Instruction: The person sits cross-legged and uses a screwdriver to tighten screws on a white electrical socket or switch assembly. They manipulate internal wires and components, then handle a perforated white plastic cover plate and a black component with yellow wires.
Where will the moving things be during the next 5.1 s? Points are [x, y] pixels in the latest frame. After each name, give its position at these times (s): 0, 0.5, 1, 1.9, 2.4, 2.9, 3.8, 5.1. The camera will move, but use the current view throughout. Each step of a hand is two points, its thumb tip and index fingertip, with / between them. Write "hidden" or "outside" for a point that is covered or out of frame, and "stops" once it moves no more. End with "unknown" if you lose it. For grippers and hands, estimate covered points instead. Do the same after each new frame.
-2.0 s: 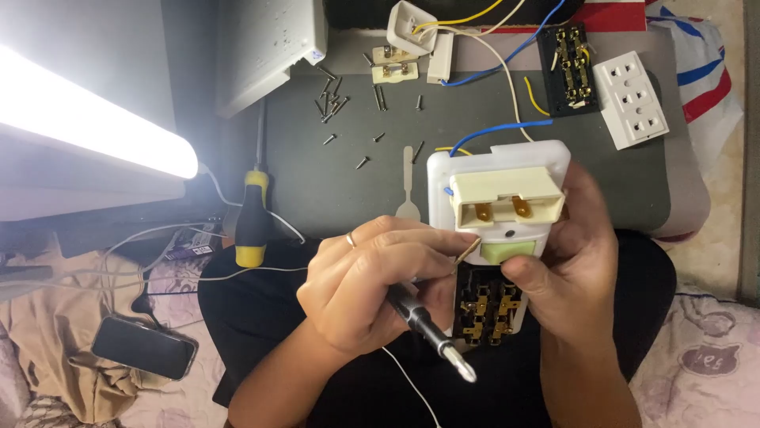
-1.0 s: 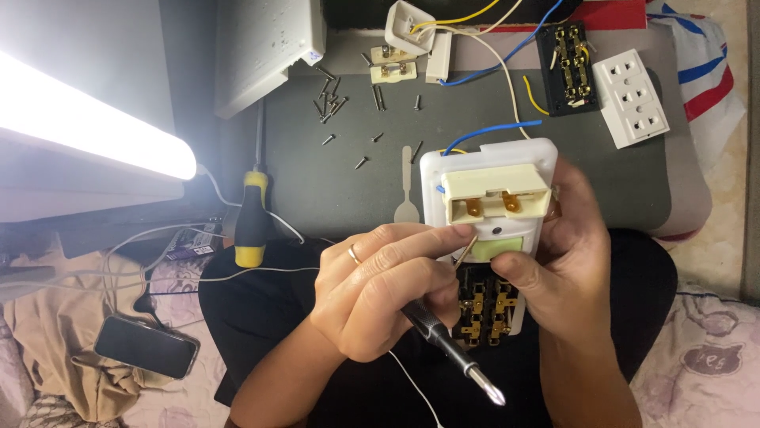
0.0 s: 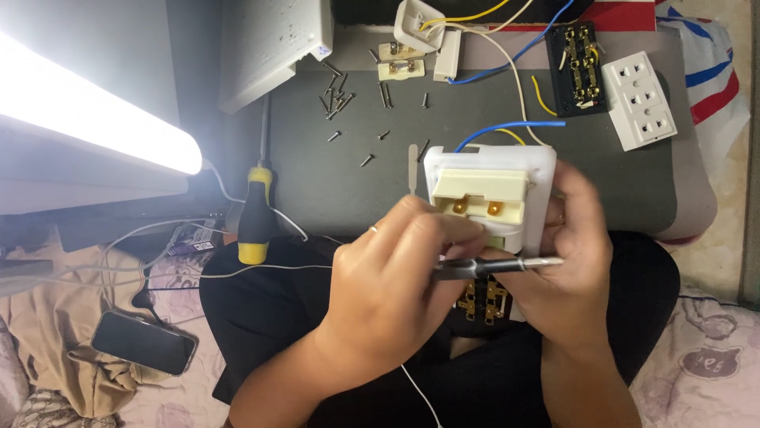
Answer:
white switch and socket panel with wires: [487, 226] [534, 196] [561, 185] [559, 180] [558, 168] [554, 165] [571, 176] [572, 207]
small black screwdriver with blue cap: [475, 267] [442, 189] [479, 196] [473, 203] [475, 192] [475, 187] [289, 126] [320, 196]
large yellow and black screwdriver: [256, 199] [256, 199] [256, 199] [256, 199] [256, 199] [256, 199] [256, 199] [388, 376]
long metal screw: [510, 205] [517, 185] [541, 171] [525, 184] [524, 174] [518, 171] [539, 176] [560, 197]
left hand: [451, 255]/[465, 238] [434, 210]/[455, 158] [458, 208]/[479, 180] [452, 214]/[458, 195] [461, 204]/[464, 190] [461, 195]/[466, 180] [272, 193]/[275, 142] [396, 420]/[396, 362]
right hand: [480, 248]/[537, 162] [511, 205]/[603, 132] [533, 193]/[633, 128] [517, 202]/[624, 149] [517, 193]/[619, 146] [515, 190]/[609, 138] [538, 197]/[631, 138] [566, 227]/[627, 134]

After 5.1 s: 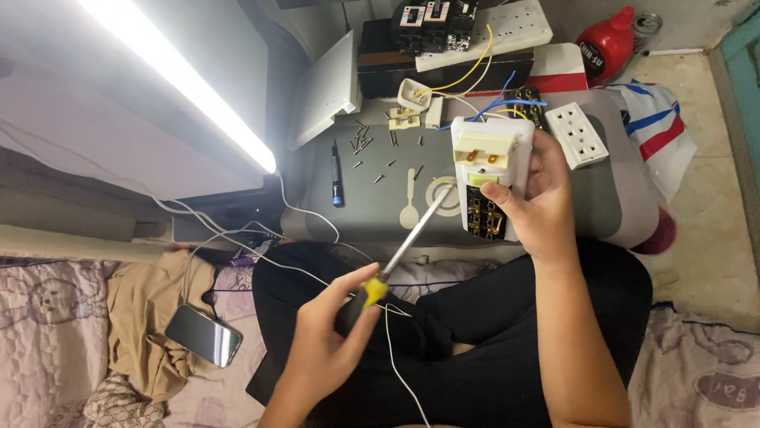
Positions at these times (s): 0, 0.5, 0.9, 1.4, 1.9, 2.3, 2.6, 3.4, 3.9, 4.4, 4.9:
long metal screw: [482, 170] [467, 184] [467, 183] [466, 184] [454, 194] [461, 193] [457, 190] [465, 192] [460, 191] [466, 188] [470, 189]
left hand: [374, 307]/[376, 269] [389, 301]/[390, 265] [387, 300]/[388, 266] [386, 302]/[387, 268] [375, 308]/[380, 273] [356, 304]/[376, 277] [367, 296]/[373, 271] [361, 310]/[374, 281] [367, 290]/[370, 267] [370, 301]/[375, 277] [361, 297]/[372, 280]
right hand: [484, 185]/[518, 131] [473, 196]/[500, 146] [476, 195]/[500, 144] [472, 200]/[499, 146] [461, 205]/[490, 155] [468, 205]/[495, 155] [463, 203]/[486, 155] [470, 203]/[501, 154] [464, 201]/[495, 157] [468, 197]/[506, 155] [474, 199]/[514, 158]

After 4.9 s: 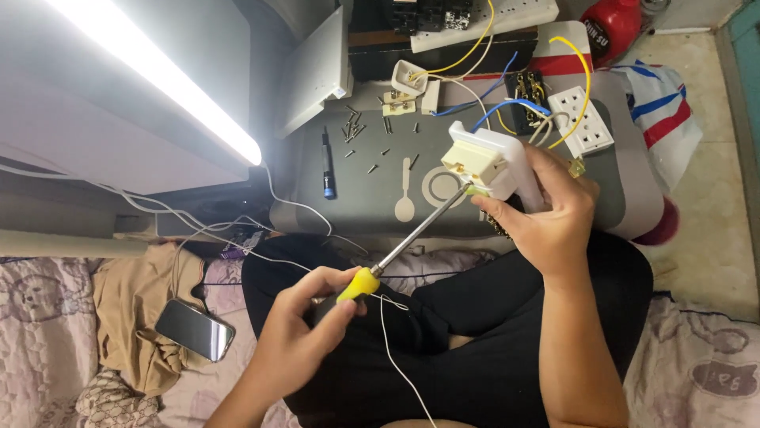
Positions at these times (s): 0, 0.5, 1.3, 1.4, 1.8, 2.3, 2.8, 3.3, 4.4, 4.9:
white switch and socket panel with wires: [493, 170] [495, 168] [509, 184] [501, 194] [490, 195] [489, 196] [487, 199] [489, 198] [490, 201] [484, 203]
large yellow and black screwdriver: [363, 282] [367, 277] [390, 236] [403, 224] [424, 198] [424, 190] [462, 195] [472, 208] [462, 198] [482, 216]
left hand: [353, 301]/[365, 281] [348, 304]/[364, 271] [373, 251]/[368, 228] [403, 243]/[403, 232] [438, 213]/[432, 218] [453, 199]/[427, 200] [427, 198]/[473, 186] [427, 205]/[499, 208] [506, 248]/[510, 167] [454, 207]/[515, 190]
right hand: [473, 193]/[516, 149] [475, 189]/[513, 145] [492, 173]/[522, 129] [488, 175]/[509, 137] [482, 174]/[495, 138] [481, 174]/[493, 136] [478, 173]/[488, 136] [485, 168]/[490, 137] [483, 175]/[491, 136] [472, 174]/[482, 136]

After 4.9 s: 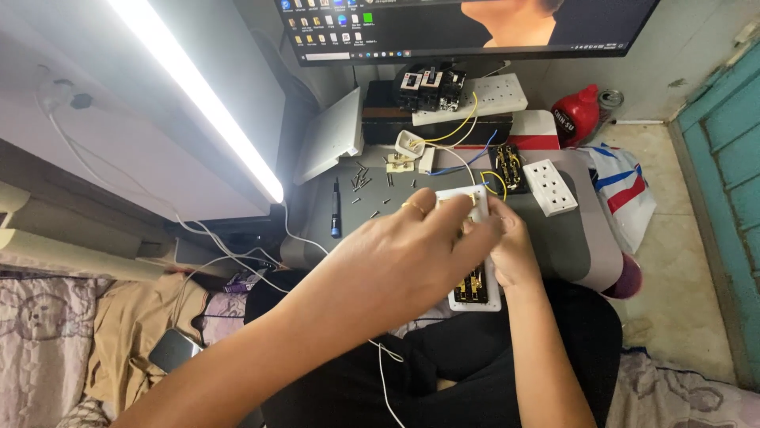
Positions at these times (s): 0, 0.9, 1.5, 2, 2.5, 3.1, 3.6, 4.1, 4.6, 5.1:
left hand: [439, 227]/[480, 215] [428, 223]/[485, 227] [434, 214]/[480, 206] [443, 223]/[484, 214] [436, 234]/[494, 240] [421, 224]/[493, 224] [425, 222]/[483, 199] [487, 248]/[482, 206] [441, 228]/[484, 219] [438, 232]/[473, 218]
right hand: [462, 222]/[471, 192] [472, 222]/[481, 192] [482, 210]/[480, 193] [479, 214]/[478, 194] [482, 209]/[475, 193] [476, 214]/[476, 193] [485, 210]/[483, 193] [477, 213]/[479, 194] stops

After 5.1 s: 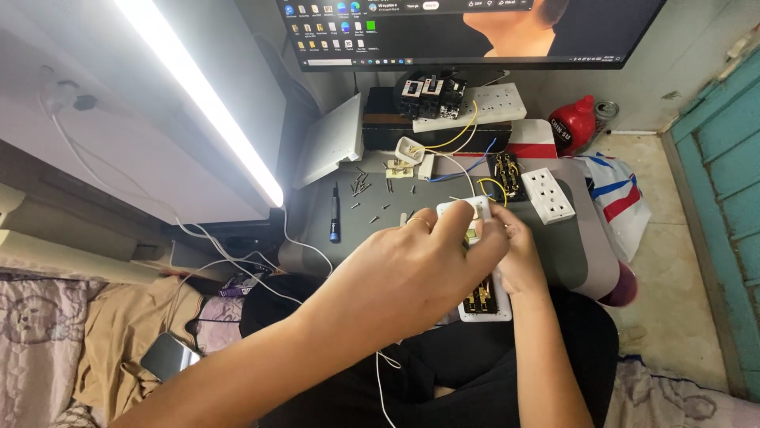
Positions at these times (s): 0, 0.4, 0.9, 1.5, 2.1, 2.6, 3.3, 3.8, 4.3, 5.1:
left hand: [442, 239]/[477, 227] [495, 268]/[492, 221] [490, 265]/[489, 205] [444, 230]/[477, 228] [421, 225]/[493, 227] [443, 223]/[483, 209] [433, 233]/[502, 240] [463, 231]/[489, 238] [458, 237]/[484, 210] [431, 222]/[488, 236]
right hand: [477, 224]/[476, 202] [475, 223]/[475, 207] [485, 219]/[484, 203] [484, 220]/[479, 206] [484, 221]/[484, 204] [482, 224]/[480, 221] [482, 222]/[480, 203] [483, 234]/[473, 210] [476, 223]/[475, 206] [470, 242]/[470, 229]

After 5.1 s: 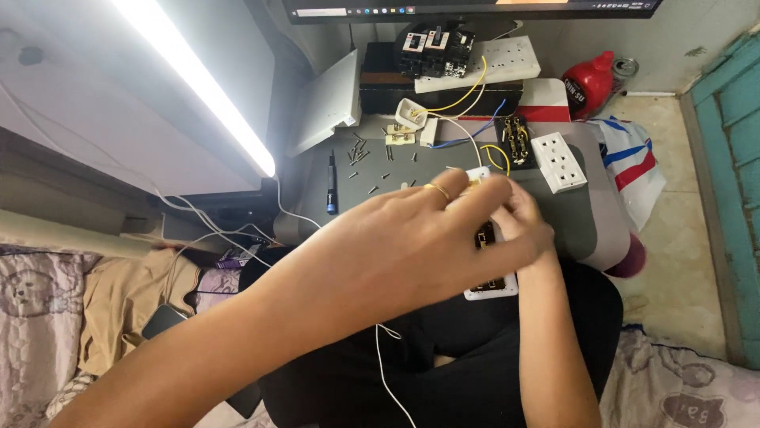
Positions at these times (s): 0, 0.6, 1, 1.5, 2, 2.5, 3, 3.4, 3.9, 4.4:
white switch and socket panel with wires: [487, 233] [477, 226] [483, 233] [483, 234] [485, 234] [484, 237] [488, 227] [487, 226] [476, 222] [466, 219]
large yellow and black screwdriver: hidden hidden hidden hidden hidden hidden [416, 211] [302, 210] [313, 207] [321, 198]
long metal screw: hidden hidden hidden hidden hidden hidden [485, 193] [491, 191] [478, 196] [469, 197]
left hand: [446, 198]/[513, 216] [475, 217]/[516, 229] [445, 202]/[517, 226] [440, 197]/[500, 199] [466, 205]/[492, 195] [519, 262]/[502, 196] [392, 227]/[404, 194] [296, 228]/[286, 213] [321, 231]/[318, 218] [442, 206]/[431, 166]
right hand: [475, 213]/[475, 200] [486, 220]/[485, 206] [489, 224]/[488, 211] [491, 219]/[491, 205] [497, 194]/[497, 179] [503, 166]/[503, 147] [504, 191]/[501, 174] [504, 184]/[499, 170] [491, 191]/[491, 167] [484, 192]/[484, 168]

